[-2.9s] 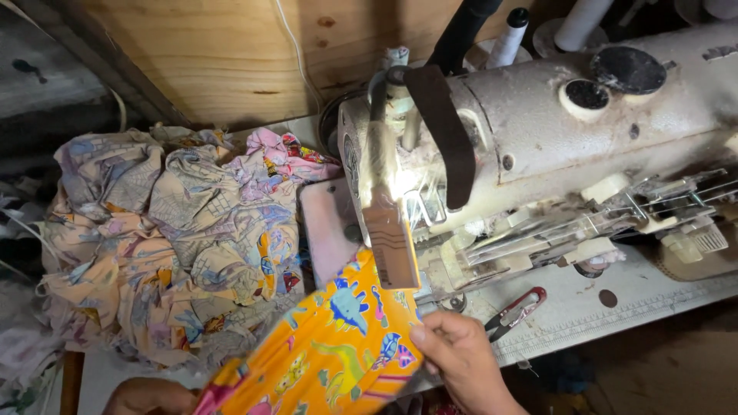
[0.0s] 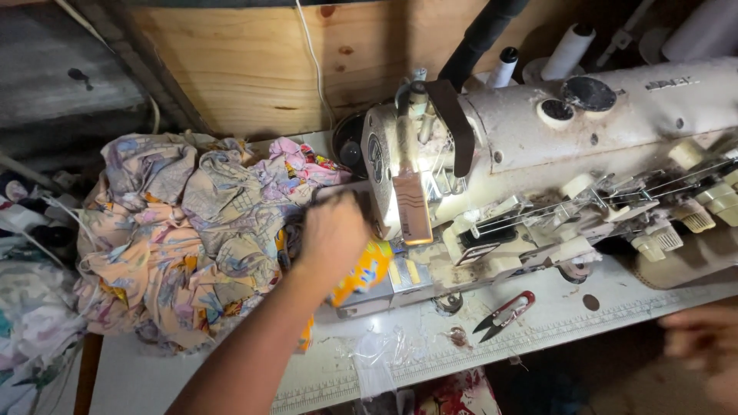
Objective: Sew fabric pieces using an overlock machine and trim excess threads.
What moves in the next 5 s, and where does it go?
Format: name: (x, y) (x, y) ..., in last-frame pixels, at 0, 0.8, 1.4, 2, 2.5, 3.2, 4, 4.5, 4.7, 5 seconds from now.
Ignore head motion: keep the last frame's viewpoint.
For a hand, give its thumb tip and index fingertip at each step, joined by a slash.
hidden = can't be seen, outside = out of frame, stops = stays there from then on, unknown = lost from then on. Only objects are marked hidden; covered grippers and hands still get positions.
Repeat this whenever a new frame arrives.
orange printed fabric garment: (360, 272) (361, 311) (364, 322) (342, 314) (345, 315) (351, 315) (347, 311) stops
red-handled thread snips: (505, 315) (412, 304) (407, 306) (428, 341) (414, 341) (407, 353) (407, 364) stops
left hand: (353, 214)/(349, 216) (364, 308)/(369, 296) (370, 322)/(373, 305) (378, 364)/(409, 366) (368, 358)/(392, 330) (380, 363)/(395, 343) (372, 341)/(368, 312) (380, 346)/(376, 315) stops
right hand: (658, 366)/(635, 326) (416, 313)/(418, 282) (402, 318)/(402, 298) (408, 339)/(407, 339) (415, 357)/(412, 347) (404, 362)/(404, 355) (400, 378)/(404, 358) (397, 379)/(404, 358) (396, 376)/(405, 358) (393, 378)/(400, 362)

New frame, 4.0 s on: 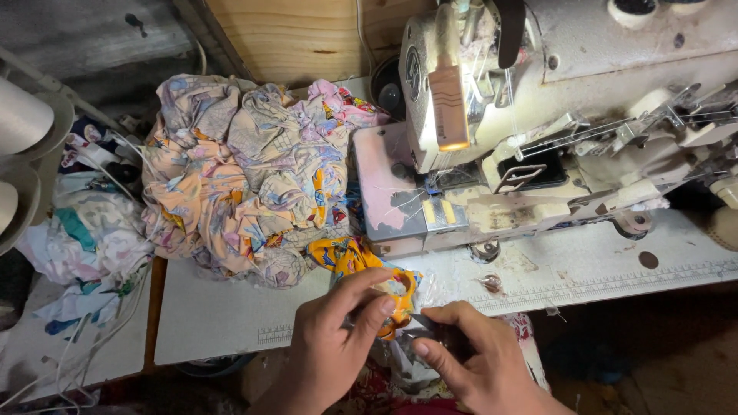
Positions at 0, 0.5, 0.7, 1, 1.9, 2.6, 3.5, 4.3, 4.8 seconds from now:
orange printed fabric garment: (363, 271) (363, 269) (364, 269) (365, 268) (371, 283) (369, 280) (474, 324) hidden hidden
red-handled thread snips: (427, 329) (424, 329) (424, 325) (423, 328) (439, 328) (474, 297) hidden (520, 280) (539, 315)
beige and lilac patterned garment: (198, 106) (198, 106) (198, 106) (198, 106) (198, 106) (198, 106) (198, 106) (169, 86) outside
left hand: (388, 303)/(386, 273) (397, 308)/(394, 277) (397, 309)/(396, 275) (398, 309)/(397, 279) (381, 360)/(384, 360) (386, 334)/(389, 331) (475, 401)/(493, 363) (149, 81)/(159, 69) outside
right hand: (418, 342)/(425, 323) (415, 343)/(424, 323) (414, 340)/(426, 323) (410, 341)/(419, 326) (406, 335)/(405, 321) (447, 303)/(439, 284) (599, 352)/(585, 326) (530, 292)/(532, 271) (462, 316)/(455, 299)

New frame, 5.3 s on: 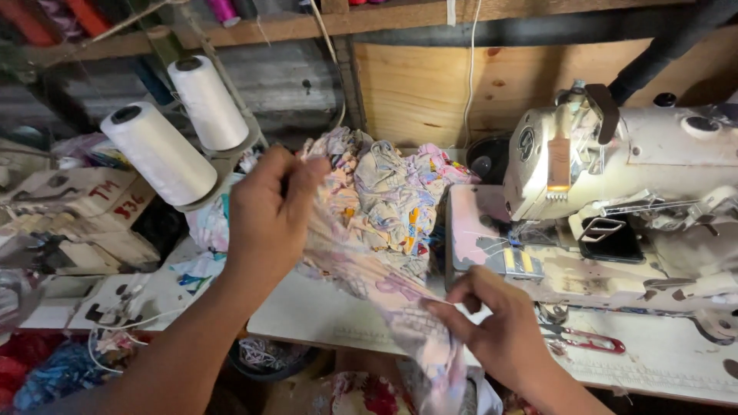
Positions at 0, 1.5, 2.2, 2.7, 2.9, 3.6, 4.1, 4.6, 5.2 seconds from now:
red-handled thread snips: (582, 339) (582, 348) (512, 365) (613, 350) (647, 346) stops
beige and lilac patterned garment: (386, 288) (402, 312) (410, 304) (407, 306) (416, 301) (406, 314) (427, 320) (434, 318) (438, 314)
left hand: (325, 168)/(296, 200) (505, 359)/(503, 351) (504, 346)/(505, 342) (504, 367)/(511, 354) (512, 367)/(516, 359) (490, 394)/(480, 388) (459, 373)/(447, 377) (476, 389)/(486, 373) (472, 387)/(477, 368)
right hand: (426, 303)/(448, 307) (550, 369)/(547, 355) (516, 376)/(497, 384) (606, 365)/(610, 346) (597, 378)/(595, 356) (513, 383)/(503, 395) (483, 393)/(493, 410) (496, 382)/outside outside/(499, 387)

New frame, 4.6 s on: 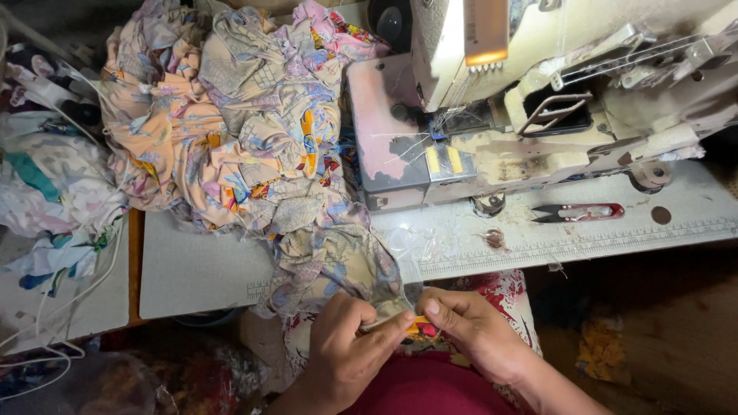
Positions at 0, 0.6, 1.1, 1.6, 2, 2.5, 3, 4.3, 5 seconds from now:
beige and lilac patterned garment: (334, 259) (334, 259) (337, 259) (372, 232) (390, 228) (386, 211) (390, 211) (367, 213) (372, 213)
left hand: (402, 320)/(407, 308) (395, 324)/(396, 305) (393, 314)/(390, 298) (376, 153)/(372, 169) (409, 129)/(399, 133) (420, 113)/(419, 82) (434, 117)/(419, 74) (410, 149)/(410, 152) (410, 137)/(405, 123)
right hand: (424, 302)/(439, 331) (430, 342)/(425, 315) (441, 307)/(438, 287) (421, 213)/(427, 252) (444, 189)/(436, 237) (451, 192)/(434, 233) (451, 191)/(441, 229) (455, 202)/(446, 168) (448, 182)/(445, 190)

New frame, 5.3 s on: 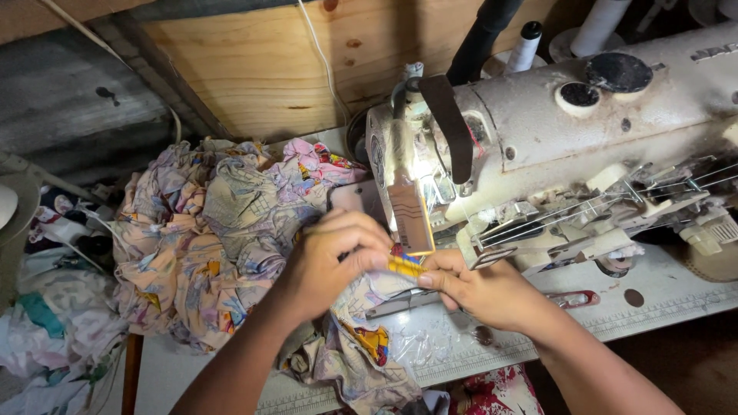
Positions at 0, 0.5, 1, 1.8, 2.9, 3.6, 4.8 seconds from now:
beige and lilac patterned garment: (360, 320) (376, 370) (359, 279) (376, 306) (351, 292) (398, 276) (385, 318)
left hand: (389, 253)/(388, 262) (406, 285)/(390, 283) (310, 310)/(317, 290) (394, 293)/(379, 282) (368, 254)/(370, 251) (397, 287)/(382, 282) (390, 301)/(379, 290)
right hand: (431, 282)/(428, 297) (402, 304)/(409, 317) (411, 317)/(420, 351) (405, 322)/(408, 336) (408, 299)/(409, 303) (393, 314)/(389, 302) (404, 347)/(403, 352)

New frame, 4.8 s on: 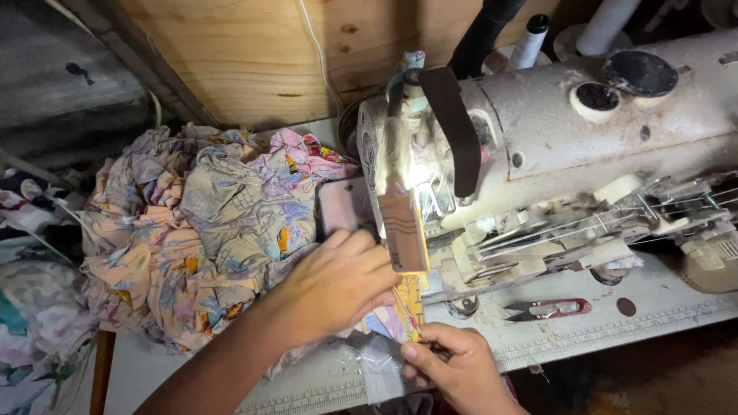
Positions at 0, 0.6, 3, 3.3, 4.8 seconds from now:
red-handled thread snips: (549, 309) (549, 309) (549, 309) (549, 309) (403, 343)
beige and lilac patterned garment: (386, 317) (301, 291) (292, 314) (339, 334) (354, 324)
left hand: (393, 300)/(382, 288) (412, 337)/(398, 322) (396, 239)/(384, 236) (379, 229)/(362, 179) (347, 332)/(343, 354)

